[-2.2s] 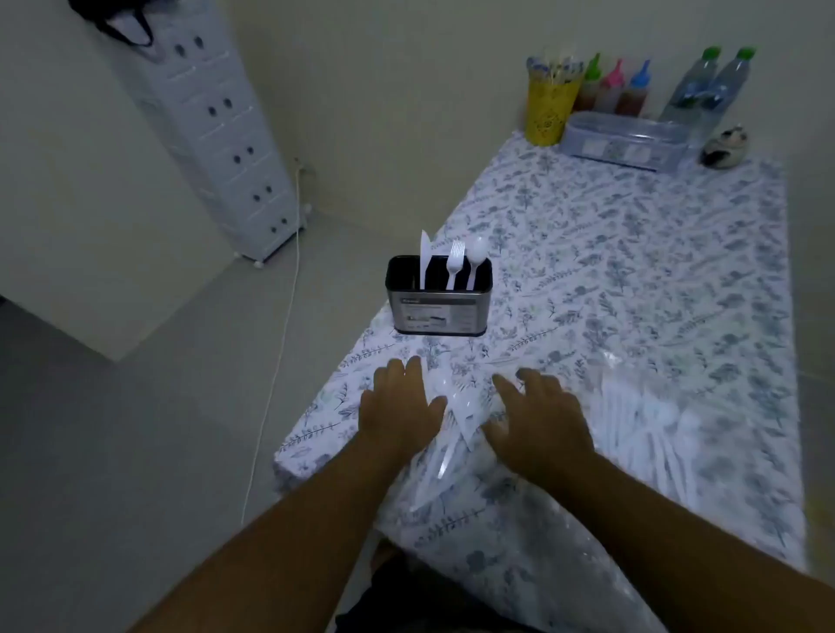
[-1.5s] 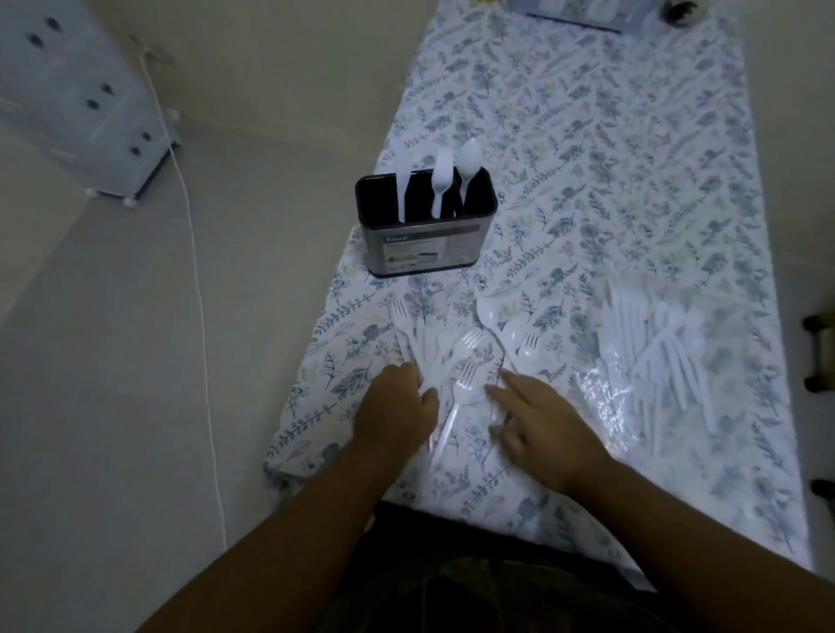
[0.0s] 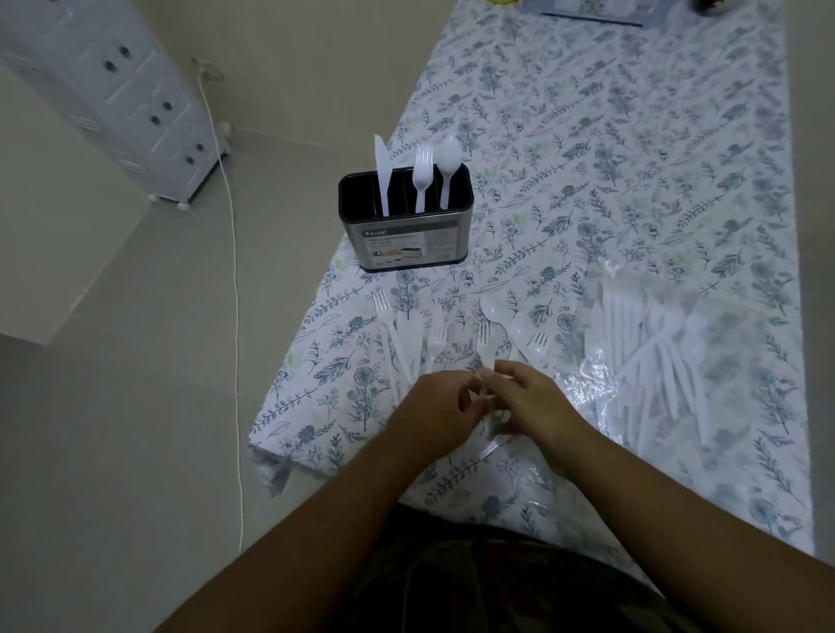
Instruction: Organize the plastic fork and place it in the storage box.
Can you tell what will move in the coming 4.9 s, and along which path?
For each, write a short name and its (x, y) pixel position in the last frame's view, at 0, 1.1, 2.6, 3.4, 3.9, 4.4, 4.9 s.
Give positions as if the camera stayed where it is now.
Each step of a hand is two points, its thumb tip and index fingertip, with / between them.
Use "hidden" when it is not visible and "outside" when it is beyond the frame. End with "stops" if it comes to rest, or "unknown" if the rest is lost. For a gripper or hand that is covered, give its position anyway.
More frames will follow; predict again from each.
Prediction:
bunch of white plastic knives: (412, 350) (410, 350) (517, 385) (567, 401) (584, 405) (544, 394) (525, 347)
bunch of white plastic forks: (484, 359) (436, 383) (436, 383) (436, 383) (457, 369) (431, 362) (449, 352)
left hand: (495, 397)/(487, 393) (409, 393)/(395, 387) (433, 376)/(422, 377) (530, 418)/(527, 405) (446, 424)/(429, 379) (430, 395)/(401, 353) (455, 377)/(462, 377)
right hand: (482, 372)/(482, 376) (479, 386)/(472, 373) (501, 391)/(487, 385) (551, 382)/(542, 386) (569, 403)/(571, 394) (525, 384)/(518, 375) (511, 333)/(508, 318)

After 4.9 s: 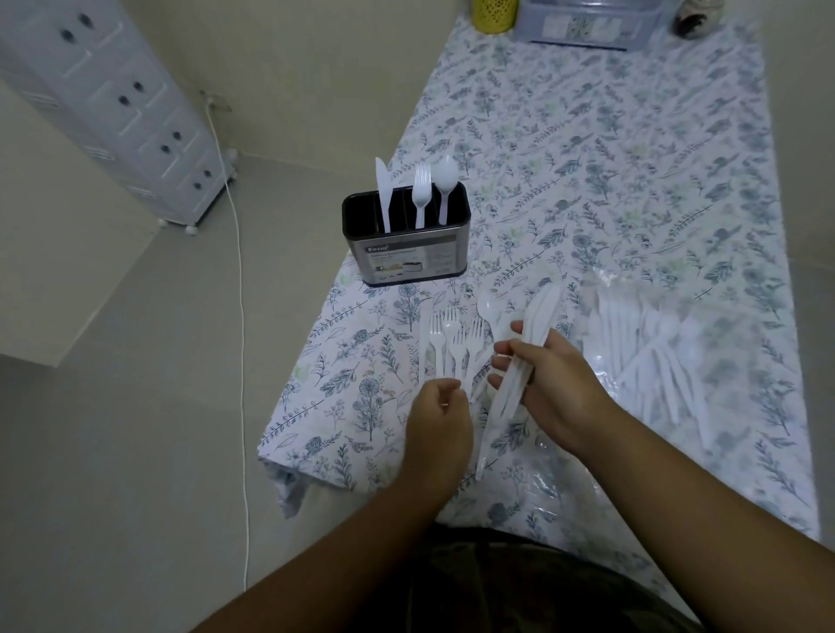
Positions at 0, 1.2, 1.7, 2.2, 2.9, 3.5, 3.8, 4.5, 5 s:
bunch of white plastic knives: (524, 355) (554, 407) (512, 333) (468, 321) (386, 138) (396, 203) stops
bunch of white plastic forks: (450, 359) (451, 355) (451, 355) (451, 355) (451, 355) (451, 355) (451, 355) (457, 361) (488, 389)
left hand: (457, 385)/(464, 385) (453, 423)/(451, 384) (459, 367)/(505, 360) (464, 321)/(457, 304) (371, 144)/(372, 122) (371, 229)/(372, 224) (454, 382)/(433, 386) (434, 366)/(421, 363) (489, 388)/(487, 386)
right hand: (510, 341)/(507, 326) (540, 394)/(542, 390) (495, 334)/(491, 318) (476, 317)/(444, 341) (394, 144)/(377, 141) (437, 212)/(435, 221) (481, 326)/(482, 349) (497, 390)/(479, 396) (487, 372)/(465, 386)

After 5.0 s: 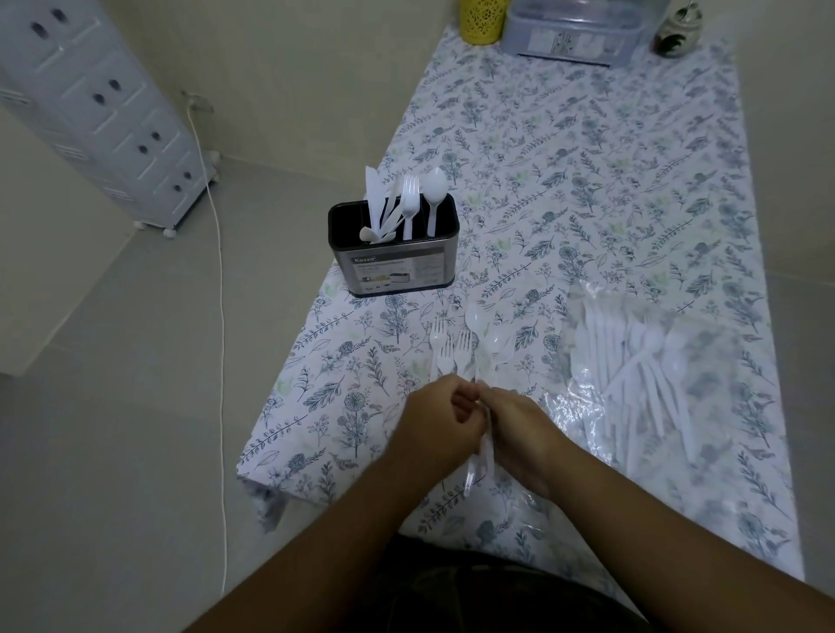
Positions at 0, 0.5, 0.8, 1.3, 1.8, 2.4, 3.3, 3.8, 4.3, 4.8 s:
bunch of white plastic forks: (476, 405) (514, 419) (506, 415) (519, 426) (511, 416) (526, 424) (529, 425) (543, 425) (525, 418) (514, 403)
left hand: (477, 404)/(475, 401) (436, 386)/(433, 386) (479, 391)/(472, 390) (465, 371)/(452, 368) (510, 407)/(503, 406) (439, 367)/(427, 361) (487, 401)/(488, 394) (493, 436)/(497, 422) (522, 431)/(506, 447) (522, 407)/(509, 389)
right hand: (476, 387)/(453, 402) (497, 408)/(494, 411) (494, 388)/(477, 398) (510, 413)/(491, 409) (510, 386)/(481, 407) (523, 397)/(498, 414) (526, 411)/(510, 419) (533, 417)/(538, 424) (520, 404)/(513, 416) (518, 407)/(526, 429)

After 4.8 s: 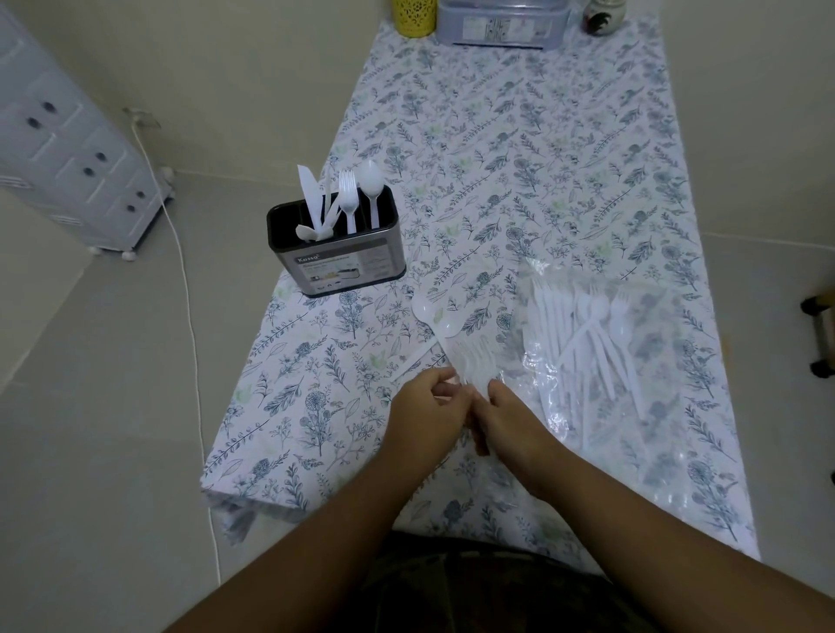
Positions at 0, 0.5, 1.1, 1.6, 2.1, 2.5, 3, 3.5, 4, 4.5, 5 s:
bunch of white plastic forks: (475, 385) (458, 391) (410, 293) (357, 171) (344, 203) stops
white plastic spoon: (437, 334) (437, 334) (437, 334) (437, 334) (437, 334) (435, 333) (453, 336) (453, 368) (520, 396) (497, 401) (480, 390)
white plastic spoon: (425, 347) (425, 347) (425, 347) (425, 347) (425, 347) (425, 347) (417, 351) (452, 368) (520, 396) (497, 400) (480, 389)
white plastic spoon: (440, 427) (440, 427) (440, 427) (440, 427) (440, 427) (440, 427) (440, 427) (446, 420) (453, 413) (472, 377) (480, 389)
left hand: (471, 385)/(460, 371) (452, 376)/(447, 361) (398, 288)/(397, 262) (333, 162)/(337, 140) (335, 199)/(336, 181) (407, 358)/(399, 346) (419, 381)/(413, 371) (454, 393)/(457, 391) (456, 416)/(451, 402) (469, 381)/(470, 366) (479, 368)/(480, 361)
right hand: (469, 386)/(478, 406) (457, 380)/(430, 388) (409, 293)/(396, 294) (351, 162)/(334, 156) (380, 195)/(379, 186) (443, 330)/(435, 321) (450, 382)/(447, 337) (455, 402)/(433, 400) (510, 379)/(514, 386) (499, 391)/(478, 379) (479, 379)/(479, 349)

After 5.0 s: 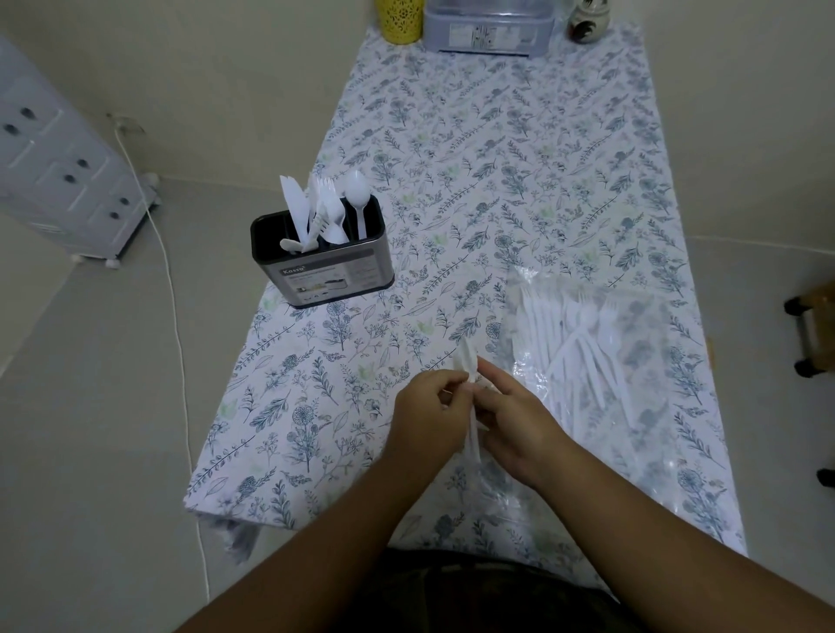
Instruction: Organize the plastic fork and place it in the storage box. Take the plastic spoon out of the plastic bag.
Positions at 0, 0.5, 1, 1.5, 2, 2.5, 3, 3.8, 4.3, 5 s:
white plastic spoon: (470, 402) (430, 349) (356, 149) (362, 191) (367, 227) stops
white plastic spoon: (470, 402) (425, 345) (347, 140) hidden hidden hidden hidden hidden hidden hidden
white plastic spoon: (470, 402) (426, 346) (348, 142) hidden hidden hidden hidden hidden hidden hidden
clear plastic bag of white cutlery: (578, 362) (578, 362) (578, 362) (578, 362) (578, 362) (614, 374) (604, 385) (587, 393) (533, 405) (527, 416)
left hand: (468, 381)/(469, 373) (421, 329)/(427, 334) (341, 135)/(342, 124) (361, 167)/(369, 175) (530, 487)/(545, 455) (488, 420)/(495, 398) (461, 494)/(479, 468) (473, 409)/(474, 425) (431, 397)/(466, 395) (451, 390)/(437, 365)
right hand: (468, 391)/(468, 360) (437, 330)/(436, 319) (361, 147)/(355, 110) (396, 194)/(394, 185) (597, 465)/(584, 457) (530, 493)/(529, 487) (504, 465)/(512, 477) (507, 441)/(498, 398) (574, 398)/(581, 346) (593, 377)/(588, 377)

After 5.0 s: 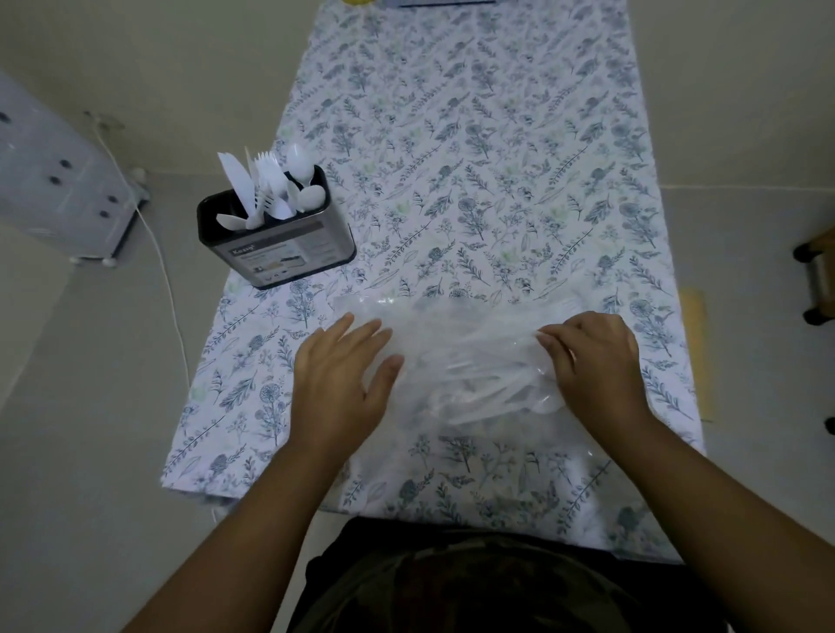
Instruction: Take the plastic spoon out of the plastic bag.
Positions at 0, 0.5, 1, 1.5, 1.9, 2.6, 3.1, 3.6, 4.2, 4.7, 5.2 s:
clear plastic bag of white cutlery: (480, 378) (476, 392) (464, 392) (465, 390) (477, 382) (482, 391) (470, 386) (452, 394) (484, 400) (470, 402) (482, 402)
left hand: (396, 358)/(387, 334) (392, 364)/(396, 349) (388, 379)/(393, 356) (389, 390)/(387, 356) (400, 404)/(396, 364) (405, 415)/(396, 368) (402, 438)/(398, 375) (398, 444)/(395, 377) (381, 403)/(376, 391) (392, 398)/(385, 391) (417, 422)/(420, 376)
right hand: (548, 335)/(546, 336) (546, 343)/(542, 346) (540, 406)/(543, 370) (543, 398)/(539, 377) (528, 359)/(515, 347) (547, 397)/(530, 366) (496, 374)/(484, 366) (475, 381)/(457, 376) (498, 439)/(477, 398) (443, 418)/(458, 395) (467, 387)/(475, 404)

